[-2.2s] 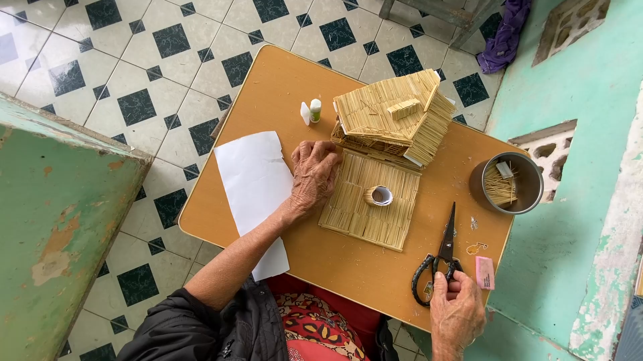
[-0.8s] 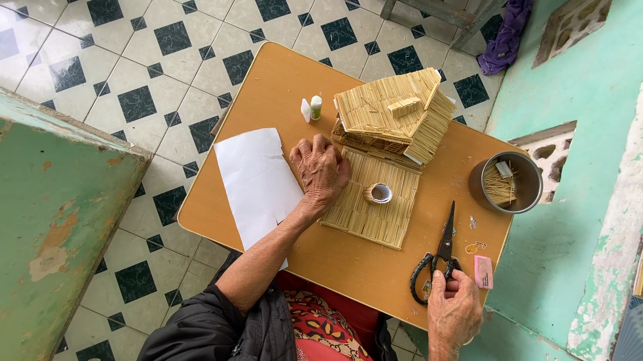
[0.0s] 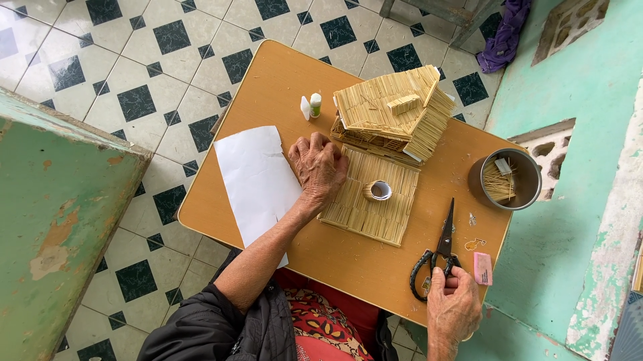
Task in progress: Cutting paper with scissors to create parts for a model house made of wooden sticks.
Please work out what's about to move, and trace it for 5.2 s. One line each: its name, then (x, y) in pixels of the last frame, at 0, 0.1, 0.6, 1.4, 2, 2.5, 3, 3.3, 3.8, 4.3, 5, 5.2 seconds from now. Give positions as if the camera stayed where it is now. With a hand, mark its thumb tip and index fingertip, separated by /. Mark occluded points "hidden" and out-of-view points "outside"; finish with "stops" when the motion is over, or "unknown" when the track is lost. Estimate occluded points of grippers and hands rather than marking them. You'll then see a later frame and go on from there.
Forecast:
white printed paper sheet: (256, 188) (256, 188) (256, 188) (256, 188) (256, 188) (256, 188) (256, 188) (256, 188) (256, 188) (261, 188) (234, 198) (265, 235)
left hand: (340, 156)/(335, 158) (341, 156)/(335, 157) (342, 152)/(339, 154) (341, 152)/(337, 155) (338, 154)/(336, 158) (336, 157)/(337, 157) (334, 158)/(336, 161) (293, 173)/(290, 162) (274, 206)/(270, 190) (289, 221)/(264, 181) (206, 235)/(205, 200) (243, 259)/(247, 234)
right hand: (438, 269)/(453, 270) (438, 269)/(453, 271) (437, 270)/(453, 270) (438, 270)/(453, 271) (438, 270)/(452, 272) (438, 270)/(453, 271) (437, 271)/(452, 270) (437, 270)/(453, 271) (441, 274)/(454, 273) (376, 272)/(382, 266) (333, 271)/(334, 260) (347, 278)/(342, 241)

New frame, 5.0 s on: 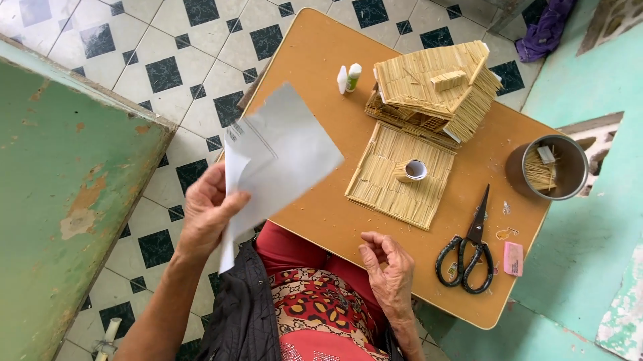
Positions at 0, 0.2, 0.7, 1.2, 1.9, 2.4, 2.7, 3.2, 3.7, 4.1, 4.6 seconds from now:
white printed paper sheet: (276, 160) (303, 203) (336, 243) (317, 218) (304, 187) (308, 193) (311, 197) (323, 206) (299, 174) (285, 167) (287, 169)
black scissors: (473, 238) (473, 238) (473, 238) (473, 238) (475, 238) (476, 238) (513, 258) (506, 284) (406, 269) (367, 272) (361, 266)
left hand: (245, 198)/(243, 164) (276, 226)/(280, 203) (283, 219)/(306, 211) (300, 255)/(307, 228) (301, 199)/(309, 199) (305, 207)/(307, 197) (307, 210)/(311, 196) (310, 219)/(317, 208) (287, 187)/(302, 179) (278, 183)/(293, 175) (280, 188)/(291, 177)
right hand: (363, 247)/(364, 237) (384, 251)/(375, 217) (397, 238)/(401, 226) (372, 237)/(380, 218) (456, 271)/(484, 262) (464, 273)/(490, 259) (490, 298)/(507, 257) (479, 331)/(484, 270) (396, 311)/(391, 259) (367, 303)/(355, 260) (356, 297)/(352, 255)

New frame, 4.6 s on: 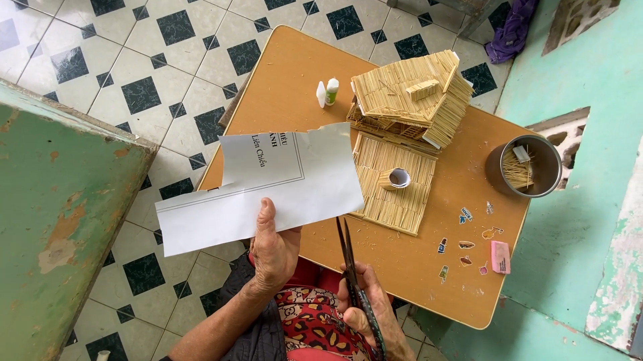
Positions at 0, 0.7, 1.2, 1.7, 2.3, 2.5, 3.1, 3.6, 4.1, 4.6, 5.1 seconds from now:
white printed paper sheet: (269, 188) (263, 198) (263, 199) (265, 200) (263, 198) (235, 181) (290, 237) (298, 240) (287, 234) (266, 202) (264, 193)
black scissors: (352, 278) (328, 264) (325, 265) (325, 265) (326, 268) (347, 287) (360, 232) (372, 225) (377, 234) (378, 274) (374, 287)
left hand: (265, 206)/(275, 193) (263, 214)/(272, 206) (283, 223)/(283, 219) (304, 221)/(306, 235) (302, 221)/(305, 227) (274, 212)/(279, 223) (292, 280)/(306, 261) (289, 267)/(303, 233) (281, 250)/(295, 238) (268, 224)/(277, 206) (271, 220)/(274, 200)
right hand: (348, 311)/(342, 267) (319, 292)/(319, 256) (312, 278)/(315, 255) (311, 283)/(316, 252) (314, 290)/(316, 256) (337, 307)/(337, 278) (342, 254)/(364, 219) (346, 247)/(361, 223) (353, 253)/(367, 224) (362, 304)/(375, 260) (360, 313)/(370, 271)

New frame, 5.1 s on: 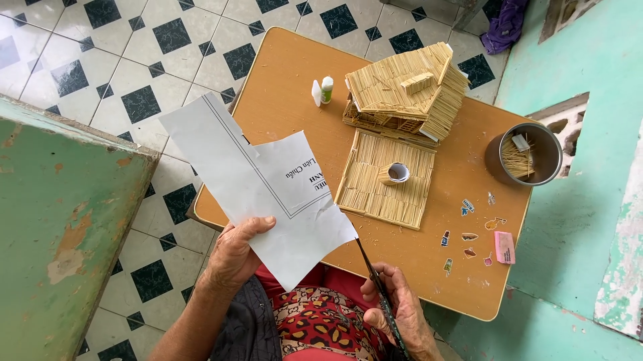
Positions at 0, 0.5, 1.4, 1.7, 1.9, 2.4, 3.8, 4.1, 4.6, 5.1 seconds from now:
white printed paper sheet: (263, 195) (265, 196) (293, 212) (297, 216) (284, 209) (282, 206) (288, 205) (289, 205) (289, 199) (284, 196)
left hand: (271, 220)/(274, 200) (272, 222)/(274, 201) (293, 238)/(301, 222) (293, 239)/(304, 226) (285, 231)/(289, 208) (287, 229)/(288, 209) (293, 238)/(298, 228) (294, 238)/(298, 235) (296, 234)/(294, 230) (292, 230)/(292, 225)

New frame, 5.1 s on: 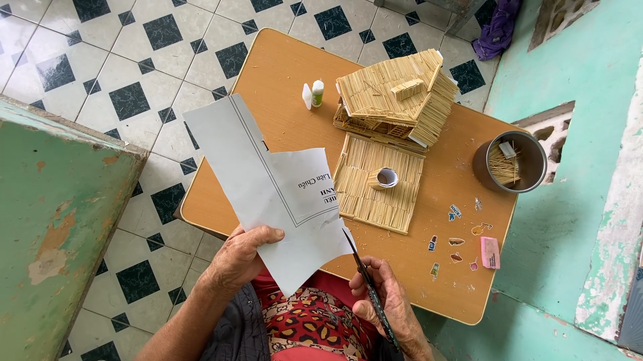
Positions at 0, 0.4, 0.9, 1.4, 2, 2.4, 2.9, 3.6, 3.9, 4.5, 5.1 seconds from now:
white printed paper sheet: (272, 199) (272, 198) (263, 199) (252, 198) (250, 197) (254, 199) (257, 203) (247, 206) (240, 203) (245, 203) (246, 205)
black scissors: (366, 277) (366, 275) (360, 276) (355, 275) (356, 275) (355, 274) (354, 275) (343, 275) (331, 270) stops
left hand: (280, 233)/(280, 227) (277, 232)/(281, 220) (268, 231)/(272, 226) (257, 231)/(260, 212) (257, 231)/(261, 214) (263, 233)/(265, 223) (262, 235)/(269, 220) (248, 235)/(256, 214) (237, 229)/(245, 211) (242, 227)/(249, 211) (244, 228)/(247, 213)
right hand: (354, 304)/(359, 261) (354, 301)/(360, 262) (348, 302)/(354, 264) (344, 305)/(350, 262) (347, 304)/(352, 262) (344, 304)/(349, 261) (344, 304)/(349, 262) (330, 303)/(341, 267) (317, 294)/(330, 267) stops

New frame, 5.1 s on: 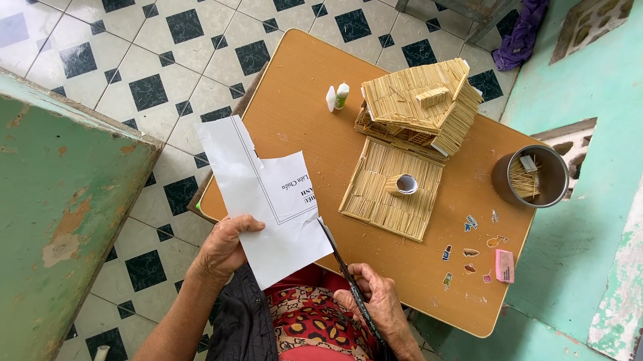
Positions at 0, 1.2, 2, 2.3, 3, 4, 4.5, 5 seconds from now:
white printed paper sheet: (264, 203) (272, 208) (272, 211) (277, 212) (273, 214) (273, 217) stops
black scissors: (346, 271) (346, 269) (340, 266) (340, 266) (335, 264) (330, 258) (328, 254) (327, 250)
left hand: (261, 225)/(264, 211) (270, 230)/(272, 221) (270, 234)/(271, 227) (271, 237)/(272, 229) (267, 238)/(267, 231) (265, 241)/(268, 232) (264, 242)/(262, 237) (264, 245)/(268, 235)
right hand: (335, 295)/(345, 274) (333, 291)/(345, 275) (329, 284)/(340, 271) (323, 285)/(336, 266) (324, 286)/(340, 247) (316, 279)/(329, 253) stops

